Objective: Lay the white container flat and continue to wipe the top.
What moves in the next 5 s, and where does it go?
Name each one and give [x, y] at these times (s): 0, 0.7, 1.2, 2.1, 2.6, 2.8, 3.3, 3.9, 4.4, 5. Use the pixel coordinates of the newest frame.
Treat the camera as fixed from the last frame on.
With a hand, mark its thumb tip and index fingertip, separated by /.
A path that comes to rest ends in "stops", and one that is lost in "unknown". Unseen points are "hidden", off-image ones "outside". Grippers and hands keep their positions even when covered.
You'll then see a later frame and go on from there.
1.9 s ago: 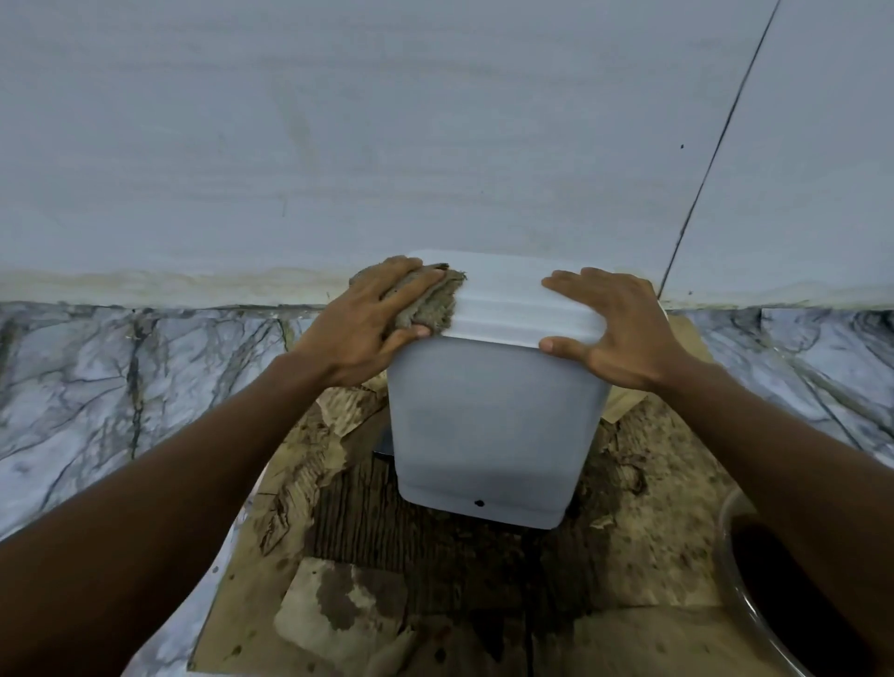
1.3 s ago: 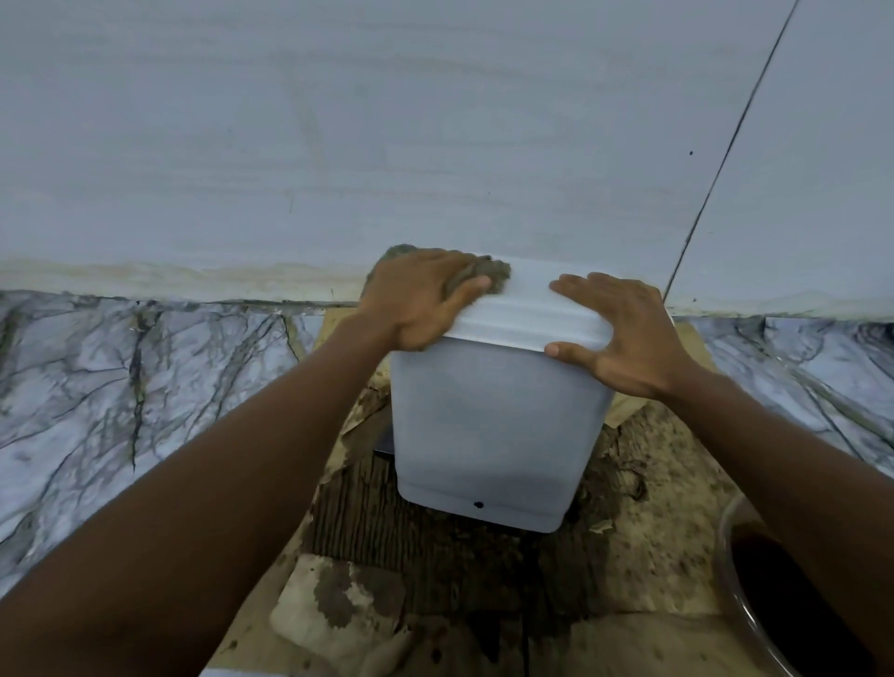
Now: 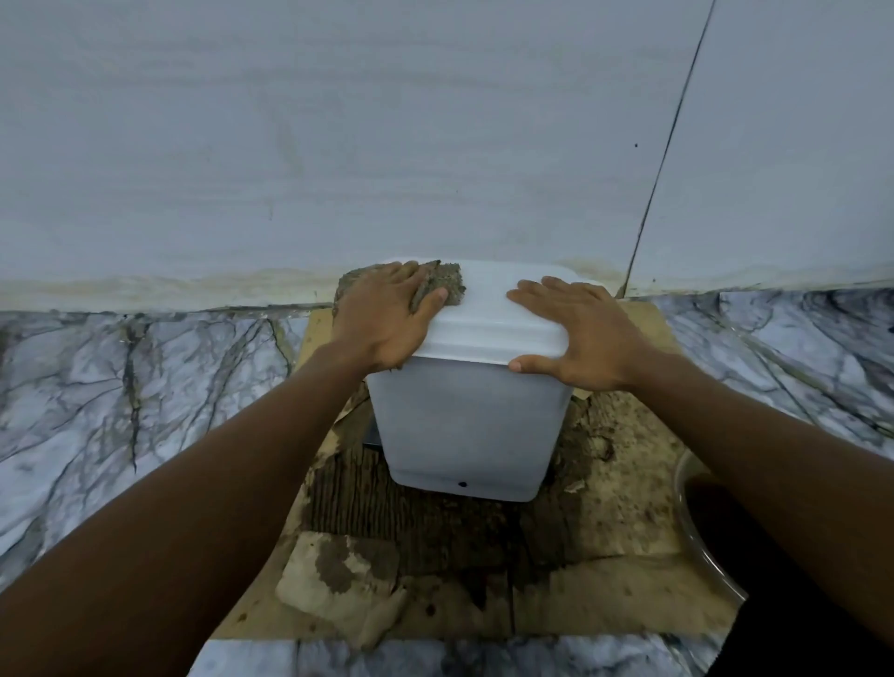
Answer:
white lidded plastic container: [468, 374] [469, 379] [481, 375] [480, 387] [508, 372] [501, 370] [471, 362] [485, 382] [512, 381] [485, 369]
grey-brown wiping cloth: [408, 290] [467, 309] [426, 294] [424, 320] [461, 305] [459, 304] [417, 284] [429, 302] [467, 301] [444, 292]
left hand: [439, 287]/[421, 264] [530, 309]/[510, 275] [465, 298]/[453, 262] [463, 349]/[462, 298] [523, 320]/[510, 281] [515, 309]/[502, 273] [454, 286]/[449, 259] [471, 308]/[462, 274] [516, 320]/[508, 278] [486, 297]/[477, 269]
right hand: [514, 358]/[511, 287] [524, 381]/[552, 278] [536, 383]/[555, 277] [525, 388]/[552, 289] [564, 386]/[607, 304] [546, 376]/[584, 294] [490, 349]/[518, 282] [513, 402]/[514, 309] [522, 421]/[548, 340] [499, 396]/[516, 309]

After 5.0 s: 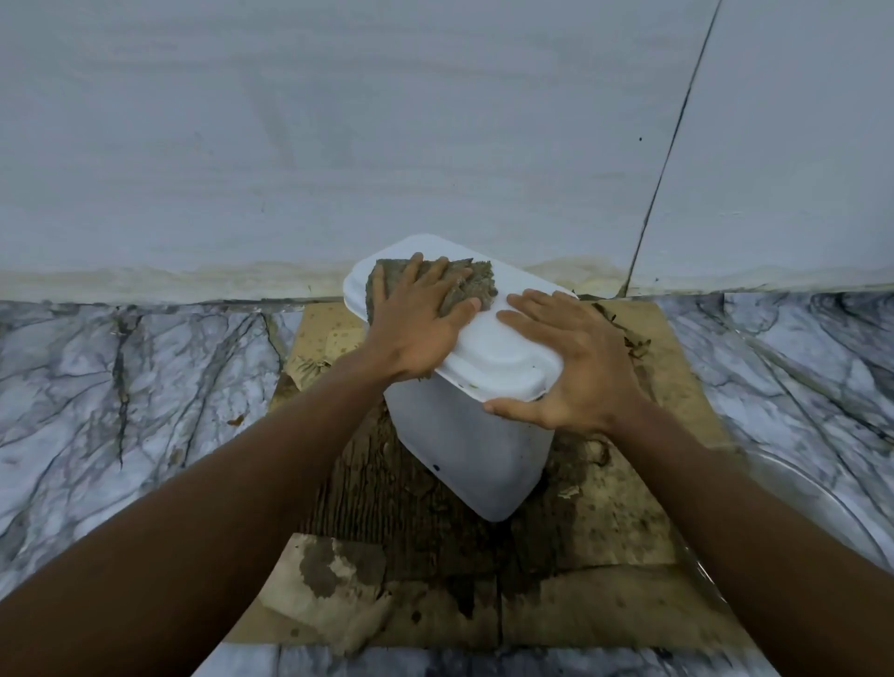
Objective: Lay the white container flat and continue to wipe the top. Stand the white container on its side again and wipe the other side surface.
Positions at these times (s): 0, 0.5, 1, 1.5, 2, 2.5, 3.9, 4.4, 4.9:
white lidded plastic container: [471, 373] [458, 388] [456, 382] [459, 385] [488, 385] [461, 379] [441, 330] [435, 321] [432, 320]
grey-brown wiping cloth: [430, 290] [427, 300] [448, 365] [397, 287] [443, 291] [427, 296] [418, 279] stops
left hand: [473, 296]/[466, 267] [462, 318]/[465, 282] [482, 366]/[451, 321] [404, 284]/[392, 266] [463, 295]/[458, 264] [431, 294]/[436, 271] [437, 306]/[439, 259] [458, 279]/[436, 227] [434, 283]/[403, 233]
right hand: [484, 402]/[504, 310] [445, 449]/[478, 345] [486, 443]/[491, 352] [455, 432]/[488, 344] [446, 432]/[498, 366] [449, 432]/[462, 328] [422, 210]/[424, 193] [413, 195]/[419, 183] [416, 198]/[424, 182]

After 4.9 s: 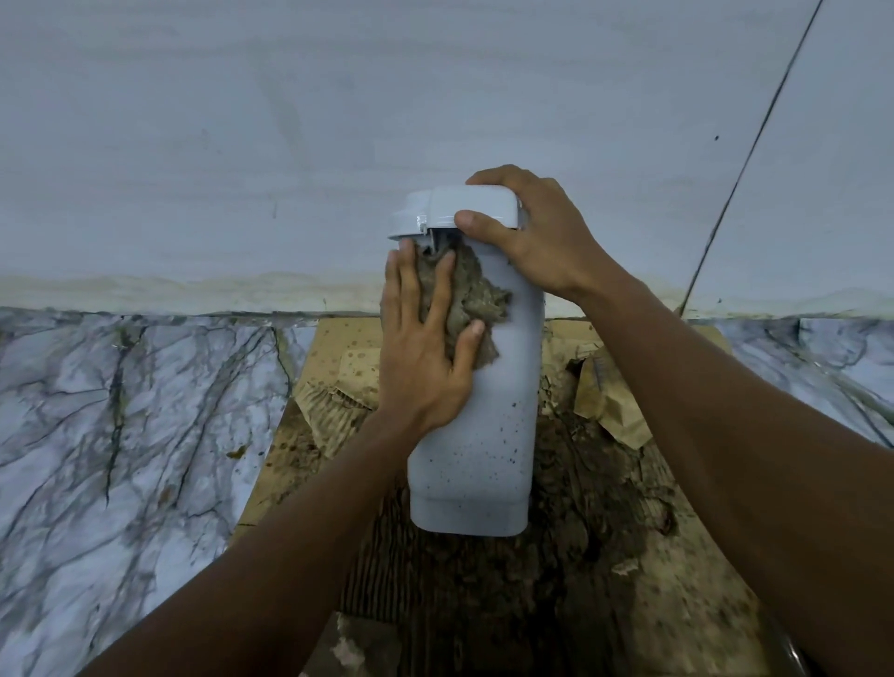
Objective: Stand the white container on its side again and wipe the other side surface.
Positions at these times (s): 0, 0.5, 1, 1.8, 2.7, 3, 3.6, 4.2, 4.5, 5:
white lidded plastic container: [472, 366] [475, 349] [471, 353] [475, 350] [477, 350] [481, 346] [480, 351] [485, 352] [480, 356] [477, 393]
grey-brown wiping cloth: [450, 304] [476, 427] [474, 342] [481, 368] [493, 407] [486, 450] [436, 296] [476, 365] [445, 308] [458, 218]
left hand: [476, 317]/[438, 252] [509, 475]/[527, 418] [518, 380]/[519, 313] [531, 412]/[541, 348] [543, 455]/[557, 394] [520, 497]/[551, 439] [439, 280]/[430, 272] [515, 404]/[505, 339] [455, 312]/[414, 275] [458, 193]/[482, 222]
right hand: [460, 209]/[467, 187] [473, 196]/[485, 179] [471, 196]/[481, 178] [465, 199]/[477, 180] [486, 199]/[483, 181] [496, 196]/[490, 180] [496, 195]/[491, 178] [502, 195]/[497, 173] [492, 200]/[489, 178] [496, 276]/[498, 240]

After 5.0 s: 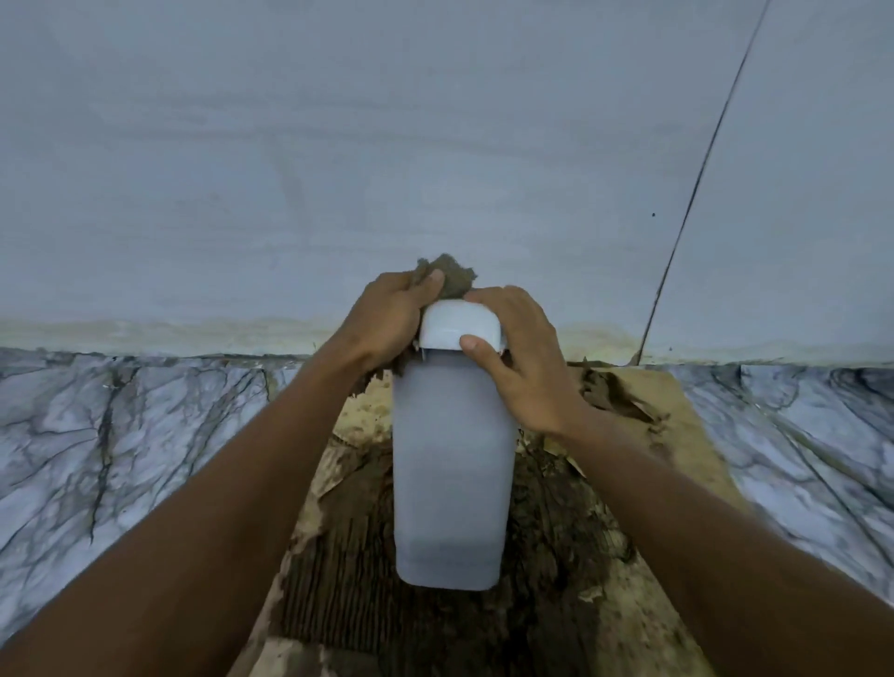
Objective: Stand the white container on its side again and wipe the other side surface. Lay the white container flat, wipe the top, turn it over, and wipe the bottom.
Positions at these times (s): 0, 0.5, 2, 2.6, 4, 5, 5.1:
white lidded plastic container: [451, 426] [450, 464] [458, 478] [530, 494] [591, 485] [488, 423] [485, 422]
grey-brown wiping cloth: [437, 285] [442, 356] [432, 484] [445, 500] [514, 444] [402, 358] [398, 355]
left hand: [437, 267]/[456, 288] [471, 351]/[462, 323] [479, 503]/[468, 449] [484, 514]/[466, 442] [588, 467]/[563, 409] [423, 356]/[419, 333] [414, 352]/[413, 335]
right hand: [466, 332]/[469, 302] [443, 524]/[462, 446] [476, 559]/[476, 400] [466, 588]/[526, 440] [606, 545]/[631, 399] [496, 424]/[503, 325] [482, 407]/[496, 323]

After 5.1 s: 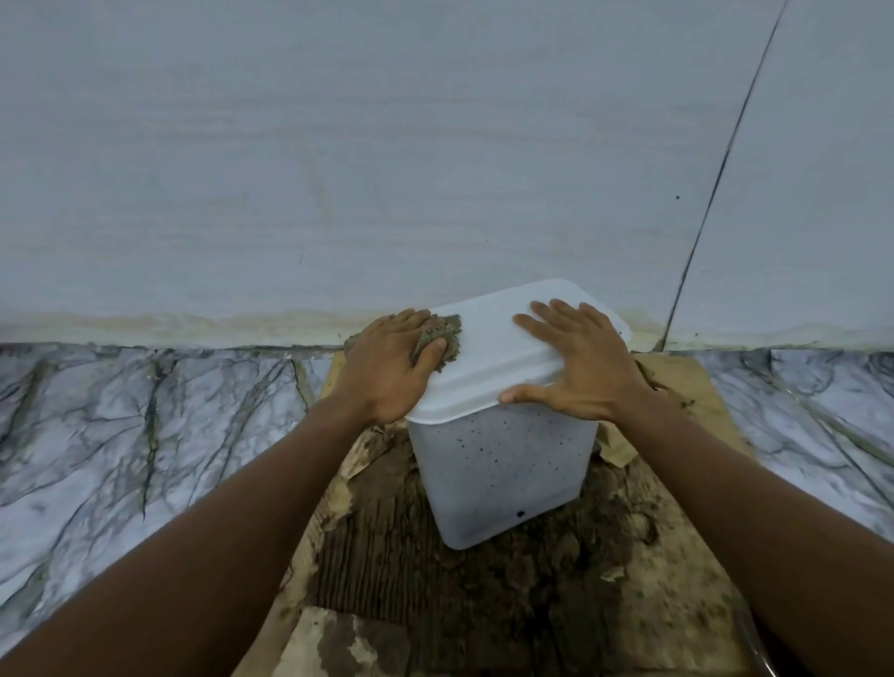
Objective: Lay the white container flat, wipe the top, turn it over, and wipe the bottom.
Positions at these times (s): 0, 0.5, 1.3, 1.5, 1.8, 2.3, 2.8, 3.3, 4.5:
white lidded plastic container: [506, 405] [512, 431] [506, 445] [507, 446] [507, 447] [508, 443] [509, 446] stops
grey-brown wiping cloth: [422, 342] [414, 352] [394, 414] [393, 412] [390, 409] [446, 385] [452, 399] [453, 400] [437, 406]
left hand: [437, 338]/[435, 323] [422, 348]/[420, 325] [420, 414]/[365, 393] [415, 407]/[358, 390] [404, 409]/[358, 393] [529, 372]/[508, 337] [490, 398]/[440, 367] [488, 398]/[438, 362] [464, 409]/[378, 391]
right hand: [502, 390]/[516, 310] [480, 434]/[530, 355] [477, 449]/[518, 346] [477, 447]/[517, 346] [476, 449]/[517, 347] [493, 439]/[523, 349] [502, 444]/[522, 350] [498, 452]/[520, 348] [508, 457]/[526, 350]

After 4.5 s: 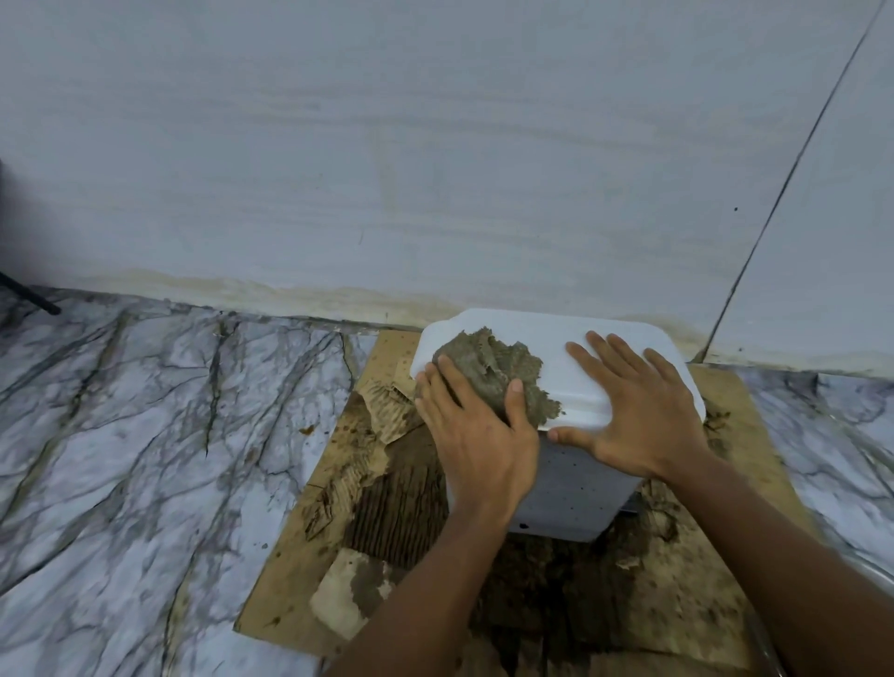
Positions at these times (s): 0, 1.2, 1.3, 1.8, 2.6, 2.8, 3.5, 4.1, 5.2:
grey-brown wiping cloth: [489, 374] [553, 356] [511, 345] [571, 362] [571, 358] [567, 366] [581, 374] [621, 376] [632, 365]
left hand: [514, 379]/[437, 356] [564, 371]/[562, 330] [513, 362]/[515, 322] [598, 385]/[596, 335] [601, 382]/[591, 324] [594, 386]/[582, 323] [552, 394]/[538, 320] [548, 381]/[534, 319] [547, 388]/[532, 326]
right hand: [549, 426]/[573, 335] [589, 406]/[604, 324] [588, 399]/[602, 323] [588, 412]/[609, 335] [591, 395]/[620, 305] [590, 382]/[595, 337] [573, 391]/[593, 343] [639, 381]/[645, 340] [638, 367]/[676, 354]

